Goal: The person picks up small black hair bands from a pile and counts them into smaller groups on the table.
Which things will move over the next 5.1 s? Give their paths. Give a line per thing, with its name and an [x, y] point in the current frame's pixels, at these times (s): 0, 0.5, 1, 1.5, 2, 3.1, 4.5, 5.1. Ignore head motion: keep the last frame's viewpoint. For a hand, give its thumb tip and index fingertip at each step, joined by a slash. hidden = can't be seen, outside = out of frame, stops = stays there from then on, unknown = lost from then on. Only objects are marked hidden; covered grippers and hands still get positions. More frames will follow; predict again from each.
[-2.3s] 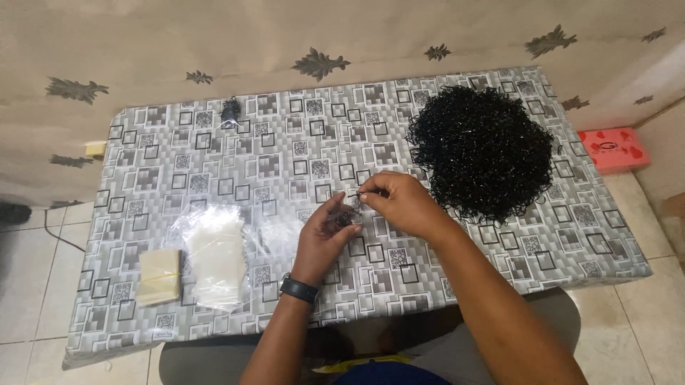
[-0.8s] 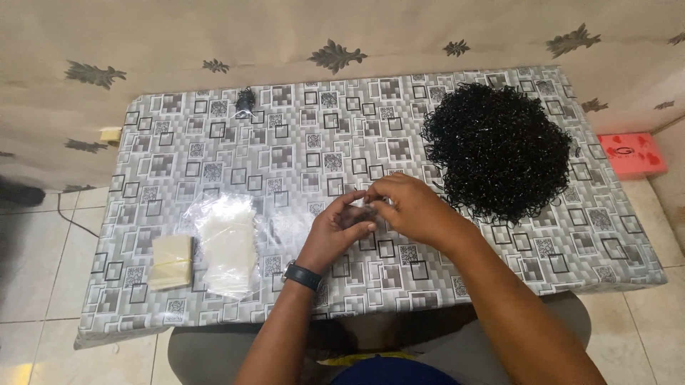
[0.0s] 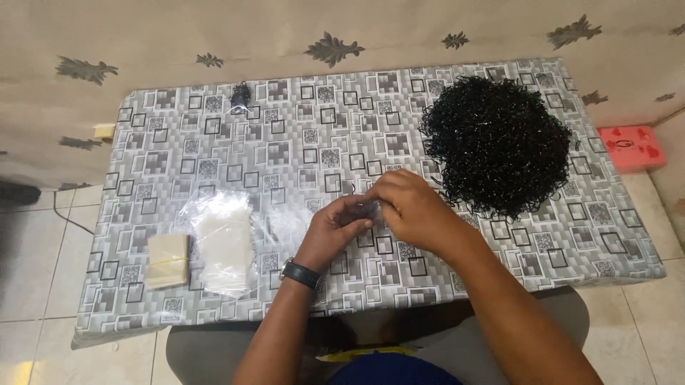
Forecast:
small clear plastic bag of black hair bands: [356, 212] [353, 208] [341, 200] [329, 197] [349, 211] [351, 208] [365, 215] [366, 217]
left hand: [371, 225]/[369, 198] [364, 219]/[355, 195] [352, 208]/[343, 187] [336, 201]/[331, 187] [366, 225]/[359, 199] [366, 217]/[364, 199] [371, 227]/[373, 205] [373, 228]/[375, 204]
right hand: [384, 201]/[371, 207] [530, 139]/[541, 121] [545, 146]/[557, 131] [360, 215]/[347, 204] [406, 198]/[397, 196] [406, 186]/[390, 174] [377, 204]/[370, 202] [377, 200]/[372, 197]

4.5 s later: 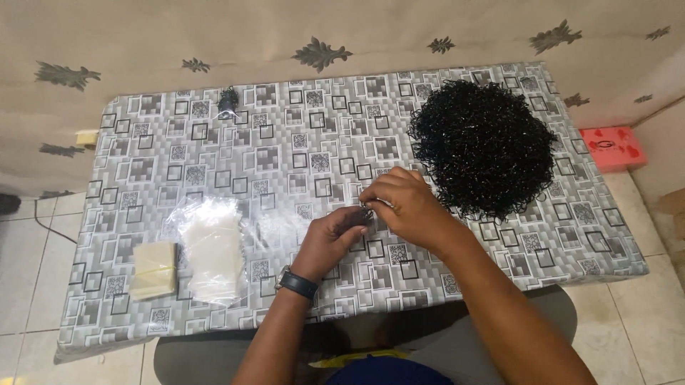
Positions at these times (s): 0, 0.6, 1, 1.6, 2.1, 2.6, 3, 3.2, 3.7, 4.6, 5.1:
black hair band: hidden hidden hidden hidden hidden [426, 181] [417, 182] [411, 186] [388, 193] hidden hidden
right hand: [369, 206]/[363, 204] [370, 202]/[365, 199] [369, 202]/[366, 200] [383, 206]/[361, 204] [421, 196]/[412, 189] [423, 186]/[425, 174] [422, 189]/[424, 177] [412, 192]/[410, 180] [393, 189]/[389, 179] [380, 201]/[356, 186] [392, 206]/[360, 190]

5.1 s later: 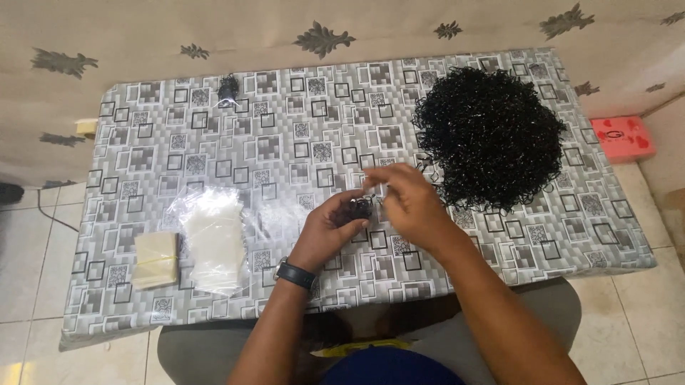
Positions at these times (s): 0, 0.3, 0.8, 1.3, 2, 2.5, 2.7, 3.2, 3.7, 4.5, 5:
small clear plastic bag of black hair bands: [354, 210] [351, 203] [350, 204] [281, 135] [259, 90] [245, 90] stops
left hand: [367, 226]/[362, 191] [344, 198]/[353, 189] [340, 198]/[355, 191] [277, 124]/[280, 123] [268, 90]/[262, 81] [296, 114]/[277, 96] [295, 114]/[278, 95] [283, 107]/[252, 93] [281, 106]/[242, 90] [233, 258]/[218, 242] [197, 241]/[187, 221]
right hand: [397, 199]/[363, 181] [373, 218]/[368, 199] [390, 192]/[399, 172] [361, 227]/[359, 205] [359, 224]/[358, 200] [361, 219]/[372, 185] [361, 218]/[372, 186] [361, 217]/[372, 184] [367, 211]/[396, 178] [375, 210]/[393, 182] [376, 218]/[379, 193]

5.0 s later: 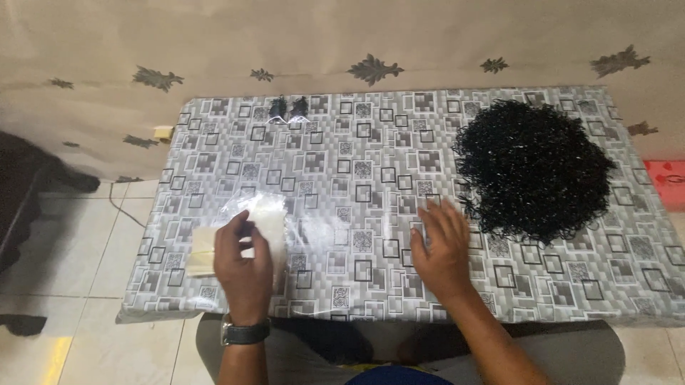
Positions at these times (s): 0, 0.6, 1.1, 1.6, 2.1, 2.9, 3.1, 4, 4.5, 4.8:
small clear plastic bag: [249, 233] [411, 244] [404, 236] [406, 226] [408, 235] [406, 241] [406, 242] [408, 230] [401, 225] [407, 226]
left hand: [254, 232]/[249, 214] [414, 234]/[417, 234] [401, 229]/[399, 223] [409, 240]/[403, 220] [407, 242]/[401, 224] [404, 242]/[387, 207] [401, 242]/[383, 204] [386, 221]/[406, 212] [409, 232]/[386, 192] [416, 237]/[414, 206]
right hand: [414, 232]/[419, 209] [420, 233]/[420, 237] [417, 234]/[417, 228] [421, 228]/[424, 220] [418, 238]/[419, 230] [421, 237]/[418, 236] [418, 239]/[414, 238] [415, 235]/[405, 227] [423, 234]/[407, 226] [421, 235]/[411, 219]

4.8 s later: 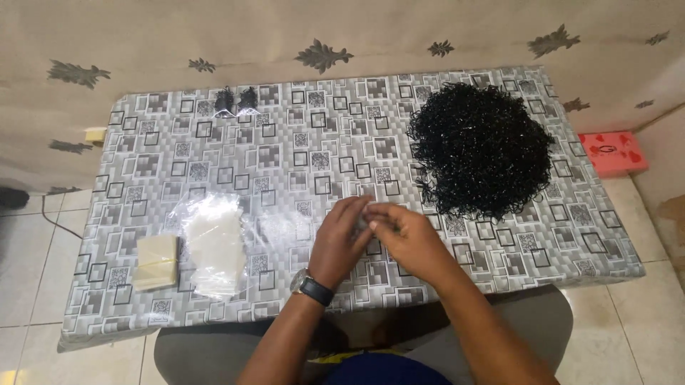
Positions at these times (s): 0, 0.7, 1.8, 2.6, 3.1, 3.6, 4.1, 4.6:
small clear plastic bag: [364, 217] [340, 198] [345, 201] [346, 206] stops
black hair band: hidden hidden hidden [401, 164] [360, 182] [363, 179] [359, 183] hidden
left hand: [374, 227]/[370, 196] [359, 199]/[338, 171] [365, 206]/[346, 175] [369, 210]/[349, 179] [368, 212]/[348, 178] stops
right hand: [377, 225]/[367, 210] [448, 185]/[451, 184] [371, 181]/[366, 175] [404, 172]/[404, 165] [367, 187]/[365, 181] [370, 183]/[368, 177] [371, 187]/[362, 187] [382, 196]/[359, 178]

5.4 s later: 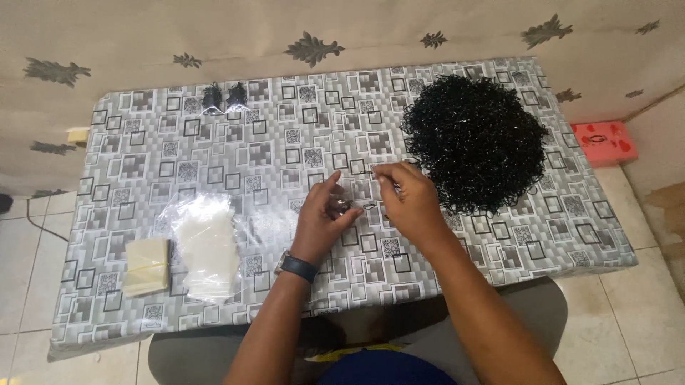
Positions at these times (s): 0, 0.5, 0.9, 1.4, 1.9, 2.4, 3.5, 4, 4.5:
small clear plastic bag: [338, 205] [330, 203] [324, 200] [323, 198] [334, 201] [336, 203] [340, 203] [356, 197] [356, 199]
black hair band: hidden hidden hidden hidden [408, 161] [354, 177] hidden hidden hidden
left hand: [362, 213]/[339, 171] [354, 206]/[329, 170] [348, 201]/[321, 167] [346, 199]/[316, 167] [355, 207]/[333, 172] [356, 210]/[337, 173] [356, 208]/[336, 171] [354, 208]/[356, 178] [355, 213]/[357, 180]
right hand: [379, 183]/[369, 177] [424, 182]/[429, 164] [380, 198]/[377, 191] [433, 177]/[437, 154] [411, 172]/[411, 163] [361, 186]/[356, 178] [362, 182]/[360, 163] [407, 190]/[422, 168] [443, 179]/[444, 168]

